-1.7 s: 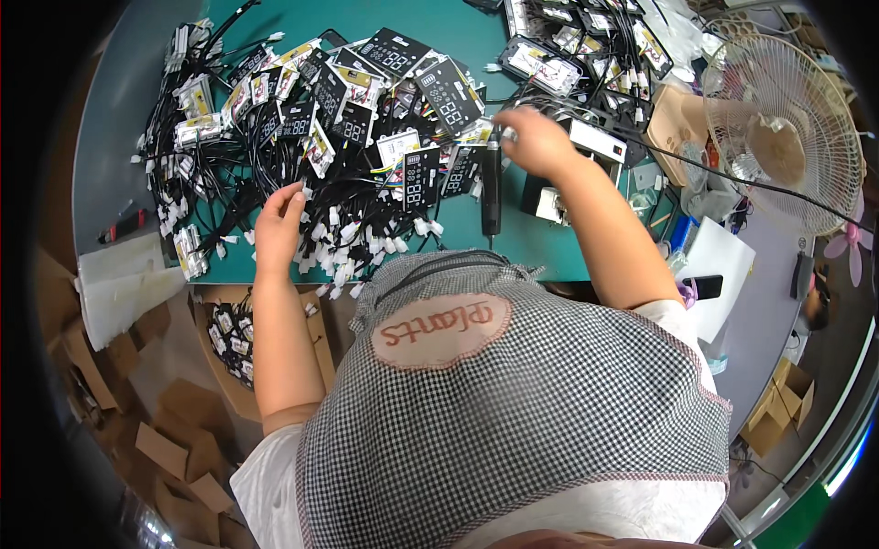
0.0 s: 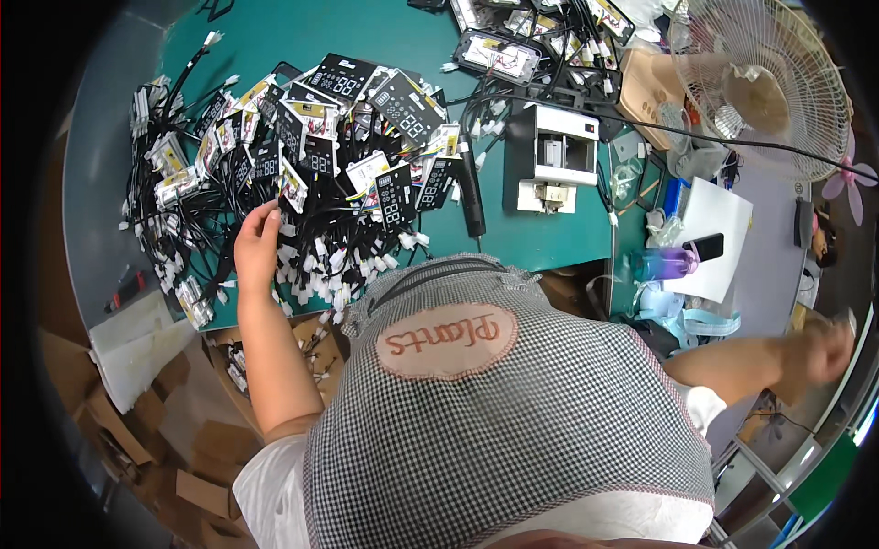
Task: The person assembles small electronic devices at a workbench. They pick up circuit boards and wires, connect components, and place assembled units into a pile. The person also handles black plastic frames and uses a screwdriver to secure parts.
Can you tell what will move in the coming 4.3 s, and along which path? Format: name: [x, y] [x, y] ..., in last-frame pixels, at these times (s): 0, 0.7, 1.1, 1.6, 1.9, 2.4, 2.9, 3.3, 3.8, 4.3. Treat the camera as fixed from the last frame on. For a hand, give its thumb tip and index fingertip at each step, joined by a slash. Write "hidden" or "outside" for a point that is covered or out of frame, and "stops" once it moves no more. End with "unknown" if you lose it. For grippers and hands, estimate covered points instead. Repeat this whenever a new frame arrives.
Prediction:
bunch of wired display boards: [350, 165] [350, 165] [350, 165] [339, 167] [343, 167] [307, 164] [246, 177] [262, 166] stops
left hand: [274, 218]/[274, 210] [272, 246]/[266, 238] [289, 214]/[244, 209] [279, 220]/[246, 205] [288, 202]/[238, 204] [251, 239]/[242, 245] [219, 258]/[206, 260] [322, 211]/[290, 187] [276, 38]/[247, 21] outside
right hand: [846, 328]/[845, 320] [592, 281]/[592, 277] [573, 225]/[571, 217] [449, 248]/[442, 223] [409, 230]/[421, 181] [346, 225]/[351, 163] [275, 213]/[273, 162] [339, 181]/[338, 170] outside outside

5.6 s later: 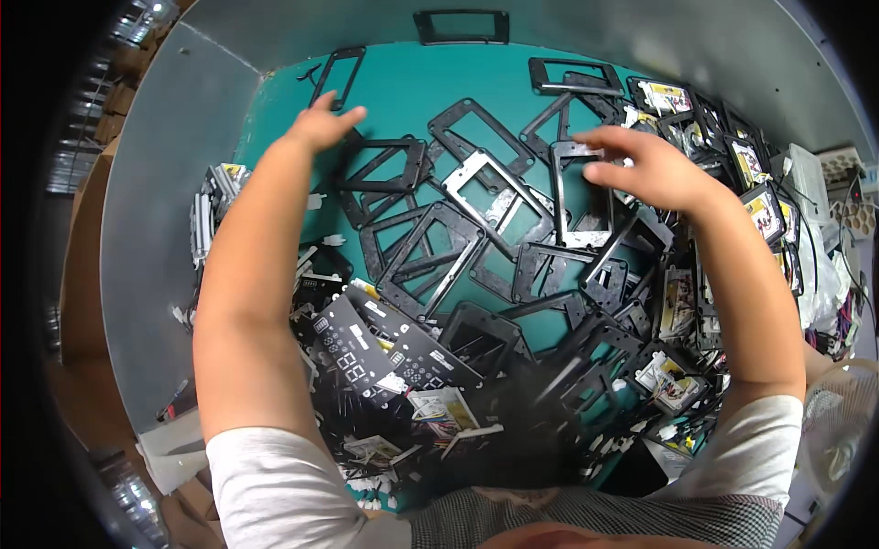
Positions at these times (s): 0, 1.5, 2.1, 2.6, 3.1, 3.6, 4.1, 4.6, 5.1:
heap of black plastic frames: [488, 254] [535, 328] [548, 340] stops
black plastic frame: [461, 26] [461, 26] [505, 49] [518, 110] [518, 264] [517, 261] [516, 260] hidden hidden
black plastic frame: [574, 75] [574, 75] [574, 75] [537, 146] hidden hidden hidden hidden hidden
black plastic frame: [582, 192] [636, 166] [636, 166] [636, 166] [603, 195] [551, 212] stops
framed display unit with cables: hidden [641, 121] [641, 121] [641, 121] [635, 138] [568, 148] stops
framed display unit with cables: hidden [639, 170] [639, 170] [639, 170] [609, 184] [587, 212] stops
framed display unit with cables: hidden hidden hidden [752, 166] [752, 166] [752, 166] [752, 166] [740, 160] [823, 214]
left hand: [370, 112]/[341, 97] [493, 241]/[490, 221] [505, 70]/[490, 50] [522, 173]/[528, 132] [508, 315]/[511, 276] [481, 245]/[479, 222] [474, 237]/[475, 218] [461, 224]/[461, 211] [457, 220]/[456, 208]
right hand: [592, 178]/[582, 143] [624, 235]/[613, 201] [636, 109]/[647, 87] [538, 208]/[531, 178] [578, 257]/[584, 232] [668, 158]/[694, 116] [662, 303]/[637, 244] [725, 177]/[742, 149] [811, 229]/[826, 191]

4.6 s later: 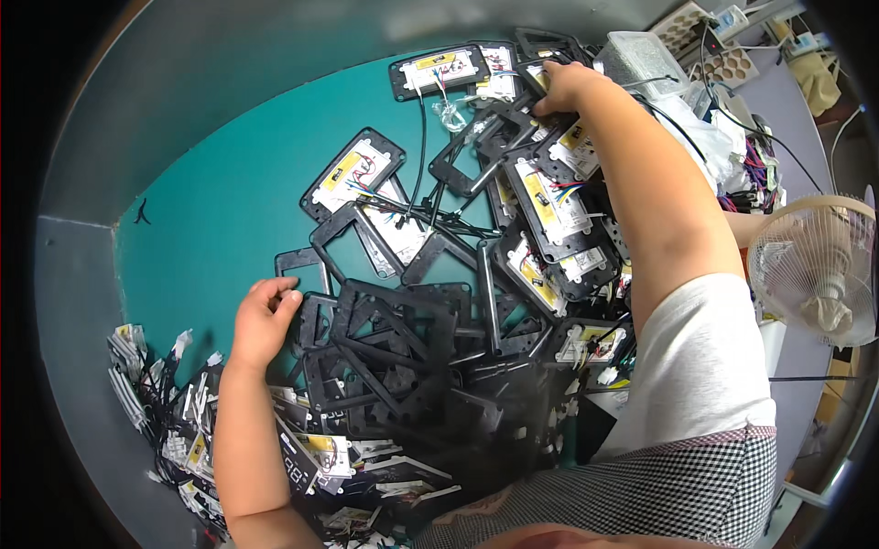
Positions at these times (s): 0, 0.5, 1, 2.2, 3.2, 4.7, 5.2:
heap of black plastic frames: [405, 357] [405, 357] [405, 357] [405, 357] [405, 357] [400, 367] [395, 387]
framed display unit with cables: [353, 174] [353, 174] [353, 174] [353, 174] [353, 174] [353, 174] [403, 127]
framed display unit with cables: [396, 226] [396, 226] [396, 226] [396, 226] [396, 226] [387, 240] [425, 170]
framed display unit with cables: [547, 78] [670, 81] hidden hidden hidden hidden hidden
black plastic frames: [552, 45] [552, 45] [552, 45] [595, 33] hidden hidden hidden
left hand: [296, 297]/[292, 283] [291, 295]/[288, 283] [285, 293]/[284, 281] [280, 295]/[277, 281] [243, 310]/[241, 295] [324, 321]/[303, 294] [326, 360]/[307, 339]
right hand: [539, 104]/[549, 67] [662, 103]/[665, 57] [603, 74]/[599, 48] [572, 25]/[574, 24] [512, 126]/[506, 95] [394, 238]/[413, 188] [451, 160]/[454, 137]

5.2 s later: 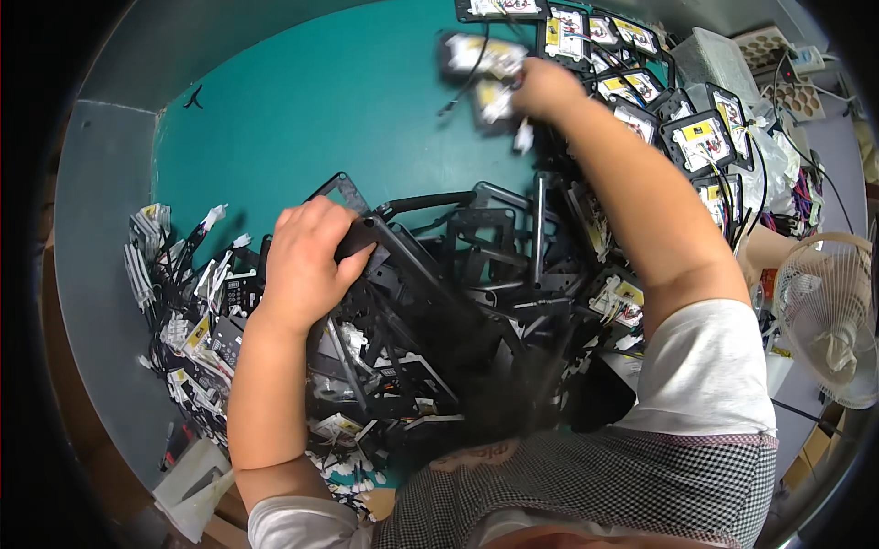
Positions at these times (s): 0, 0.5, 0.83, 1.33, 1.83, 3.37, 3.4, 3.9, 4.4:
heap of black plastic frames: [419, 302] [479, 303] stops
framed display unit with cables: [483, 56] [611, 56] hidden hidden hidden hidden hidden hidden hidden
left hand: [364, 248]/[352, 221] [319, 183]/[305, 144] [331, 258]/[324, 199] [379, 507]/[370, 493] [469, 514]/[470, 503] [428, 472]/[411, 462] [425, 473]/[409, 462] [426, 474]/[414, 461] [409, 444]/[399, 437]
right hand: [525, 97]/[531, 78] [629, 48]/[636, 36] [683, 106]/[693, 60] outside/[393, 542] [436, 544]/[430, 535] [576, 434]/[576, 435] stops

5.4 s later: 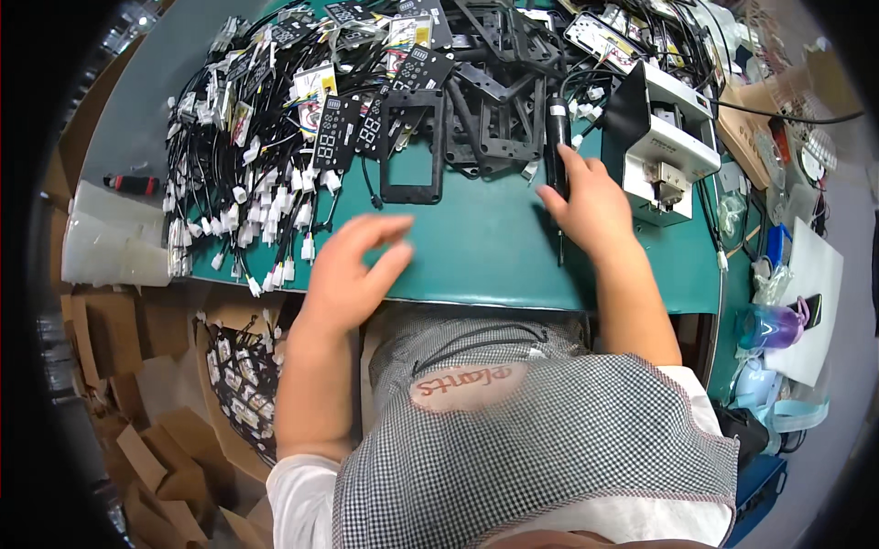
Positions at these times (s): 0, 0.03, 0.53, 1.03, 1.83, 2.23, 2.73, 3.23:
black electric screwdriver: [556, 148] [556, 150] [656, 148] [725, 229] [764, 270] [729, 296] [722, 287] [692, 268]
black plastic frame: [412, 145] [412, 145] [364, 149] [508, 248] [533, 271] [510, 240] [515, 229] [515, 229]
left hand: [403, 270]/[399, 240] [417, 243]/[407, 213] [366, 158]/[355, 158] [467, 224]/[465, 211] [485, 296]/[513, 272] [506, 285]/[515, 266] [577, 280]/[581, 256] [563, 271]/[563, 283]
right hand: [556, 193]/[570, 154] [548, 192]/[566, 145] [637, 164]/[665, 122] [756, 239]/[747, 169] [790, 277]/[792, 233] [735, 321]/[744, 265] [771, 358]/[773, 257] [758, 323]/[735, 225]

